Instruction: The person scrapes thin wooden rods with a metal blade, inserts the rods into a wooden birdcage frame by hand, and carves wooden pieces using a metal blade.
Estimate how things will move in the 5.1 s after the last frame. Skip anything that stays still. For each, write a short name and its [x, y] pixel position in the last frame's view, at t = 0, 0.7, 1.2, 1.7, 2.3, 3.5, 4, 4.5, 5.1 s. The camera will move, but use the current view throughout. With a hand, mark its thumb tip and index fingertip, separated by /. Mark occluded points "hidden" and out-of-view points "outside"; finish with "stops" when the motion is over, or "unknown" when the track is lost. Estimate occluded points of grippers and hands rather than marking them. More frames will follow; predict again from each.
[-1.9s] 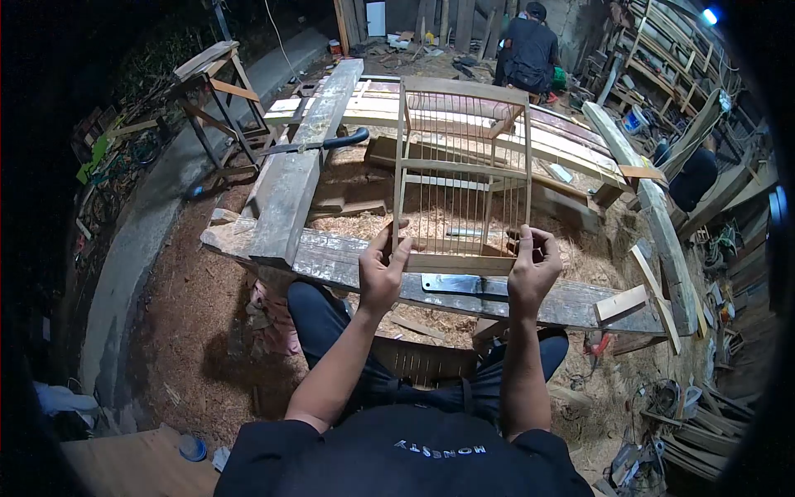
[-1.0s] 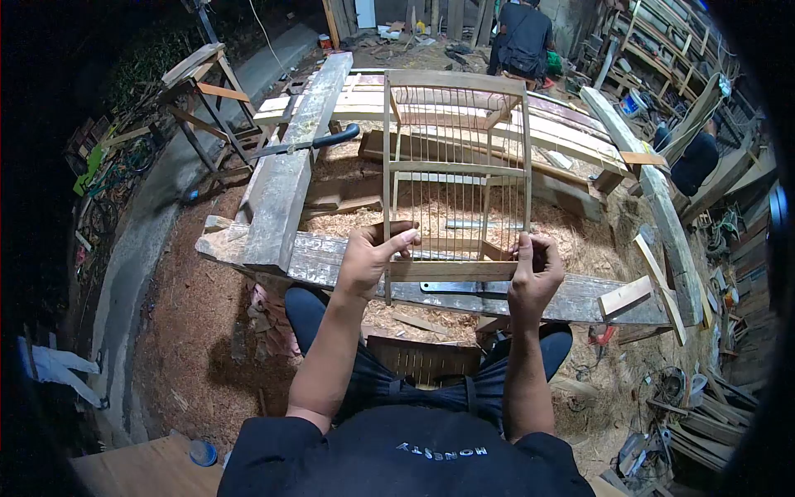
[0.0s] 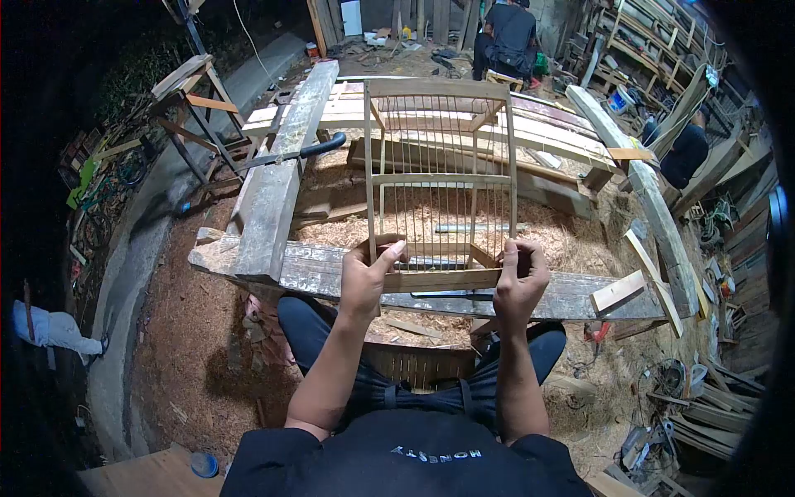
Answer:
wooden birdcage frame: [441, 184] [440, 182] [441, 193] [439, 211] [440, 216] [434, 225] [435, 228] [432, 225] [441, 215]
thin wooden rod: hidden [529, 209] [550, 209] [553, 216] [568, 200] [540, 222] [529, 232] hidden hidden
left hand: [399, 244]/[401, 241] [371, 229]/[385, 224] [367, 250]/[381, 238] [366, 272]/[376, 255] [366, 280]/[375, 263] [361, 254]/[373, 260] [362, 255]/[371, 274] [347, 244]/[360, 255] [355, 238]/[366, 252]
right hand: [514, 242]/[510, 248] [508, 242]/[507, 248] [534, 250]/[525, 252] [535, 258]/[527, 262] [532, 243]/[525, 246] [519, 255]/[511, 259] [509, 253]/[504, 257] [510, 251]/[504, 252] [519, 242]/[512, 246]

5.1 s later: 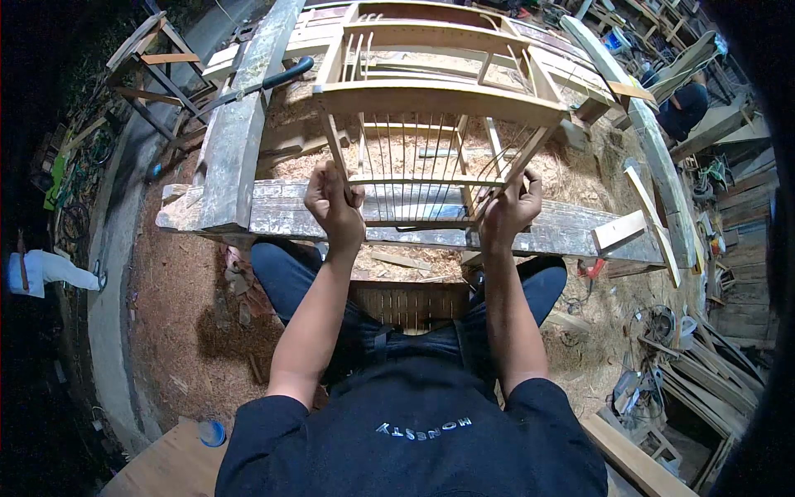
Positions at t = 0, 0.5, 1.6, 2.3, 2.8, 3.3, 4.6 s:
thin wooden rod: hidden hidden [592, 189] [597, 204] [589, 176] [593, 163] [524, 101]
left hand: [323, 166]/[338, 182] [327, 152]/[330, 137] [291, 119]/[325, 137] [296, 130]/[327, 144] [300, 131]/[331, 152] [298, 129]/[329, 146] [300, 133]/[330, 142]
right hand: [525, 166]/[515, 169] [519, 168]/[511, 168] [555, 201]/[560, 198] [505, 189]/[532, 186] [488, 187]/[492, 188] [482, 185]/[487, 181] [473, 172]/[477, 166]

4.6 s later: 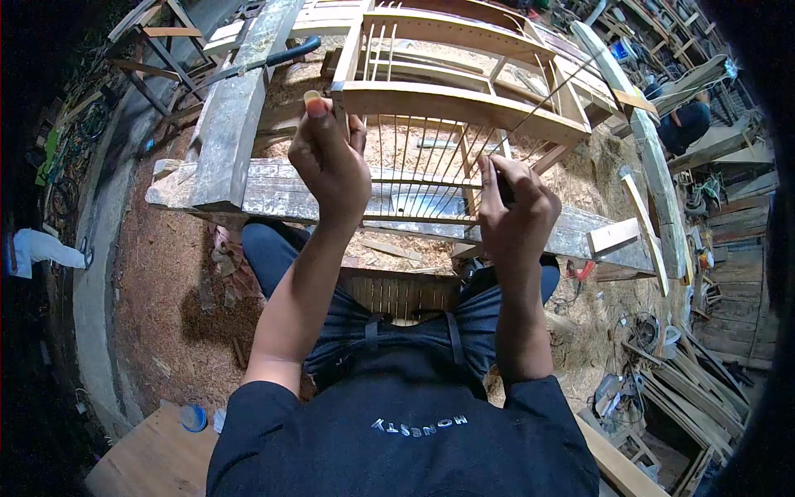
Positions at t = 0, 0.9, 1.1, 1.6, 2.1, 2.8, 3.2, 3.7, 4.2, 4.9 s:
thin wooden rod: [547, 99] [522, 117] [503, 127] [484, 163] [479, 164] stops
right hand: [488, 164]/[493, 159] [481, 172]/[480, 171] [477, 177]/[476, 178] [461, 219]/[463, 211] [452, 216]/[453, 211] [450, 215]/[451, 213] [452, 219]/[451, 215] [451, 220]/[450, 214] stops

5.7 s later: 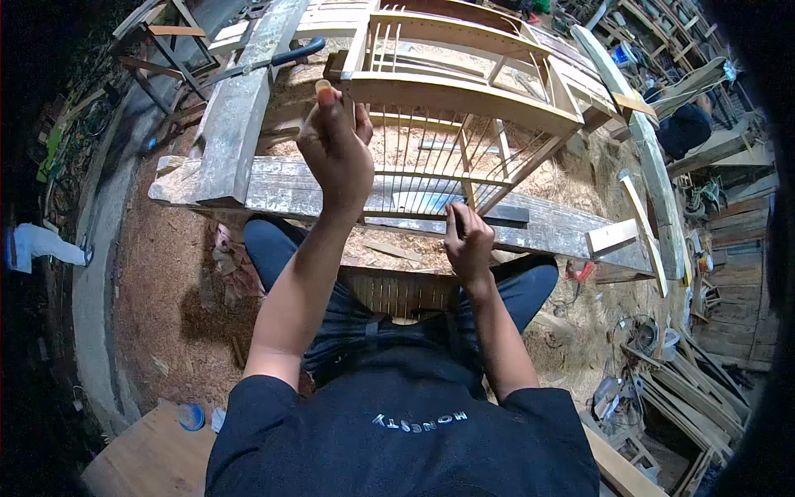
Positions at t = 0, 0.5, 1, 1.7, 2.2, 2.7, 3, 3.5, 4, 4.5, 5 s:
wooden birdcage frame: [447, 122] [446, 120] [447, 125] [451, 138] [446, 128] [442, 117] [438, 113] [435, 121] stops
thin wooden rod: [475, 155] [473, 157] [474, 158] [488, 172] [493, 159] [475, 139] [468, 133] [465, 134] stops
left hand: [320, 92]/[348, 121] [321, 87]/[349, 113] [321, 94]/[346, 122] [317, 85]/[342, 128] [337, 70]/[363, 90] [341, 50]/[370, 78] [348, 44]/[370, 67] [349, 48]/[372, 72] [353, 50]/[372, 73] unknown
right hand: [450, 209]/[452, 206] [449, 208]/[450, 204] [447, 211]/[450, 206] [474, 211]/[476, 205] [516, 137]/[523, 128] [496, 92]/[499, 88] [481, 84]/[491, 83] [485, 83]/[494, 78] [479, 83]/[492, 80] [479, 81]/[491, 76] [480, 75]/[490, 71]

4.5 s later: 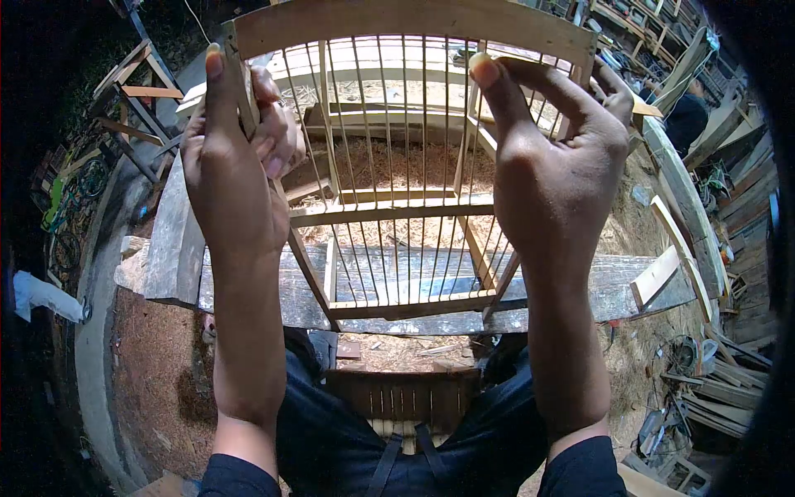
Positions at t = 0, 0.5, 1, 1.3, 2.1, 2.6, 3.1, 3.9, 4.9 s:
wooden birdcage frame: [407, 168] [398, 163] [402, 169] [403, 170] [405, 167] [417, 153] [402, 131] [398, 126] [429, 133]
right hand: [484, 72]/[503, 67] [483, 59]/[498, 58] [442, 64]/[468, 64] [472, 69]/[493, 66] [491, 176]/[507, 138] [497, 206]/[499, 183] [458, 188]/[499, 140] [440, 188]/[488, 141] [480, 87]/[501, 95]

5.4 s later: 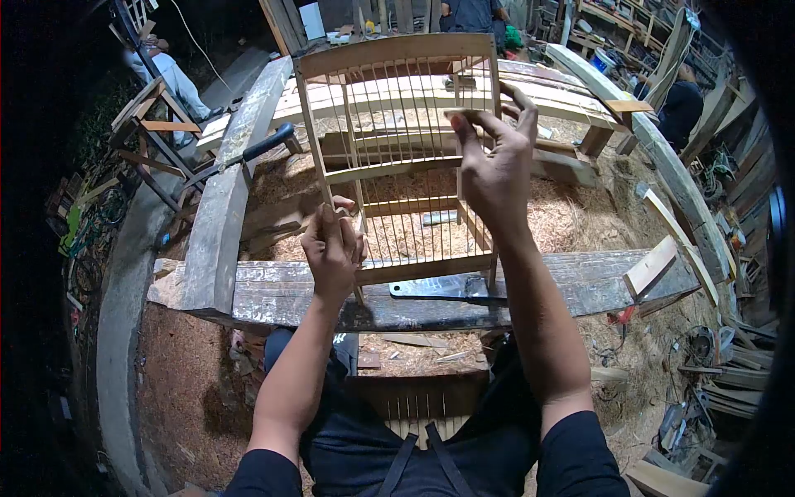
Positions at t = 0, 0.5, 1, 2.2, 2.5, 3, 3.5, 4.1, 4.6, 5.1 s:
wooden birdcage frame: [402, 163] [387, 158] [386, 157] [373, 158] [376, 158] [376, 158] [396, 167] [400, 172] stops
left hand: [326, 210]/[350, 204] [312, 207]/[338, 201] [309, 206]/[336, 198] [299, 210]/[326, 201] [302, 210]/[328, 201] [301, 208]/[328, 198] [364, 223]/[342, 208] [384, 230]/[344, 212] [398, 233]/[336, 208] [395, 232]/[328, 202]
right hand: [451, 119]/[459, 118] [440, 201]/[443, 195] [433, 199]/[438, 196] [425, 221]/[435, 226] [431, 223]/[438, 223] [430, 217]/[442, 207] [429, 210]/[474, 152] [419, 222]/[479, 151] [416, 225]/[478, 168] [446, 197]/[469, 163]

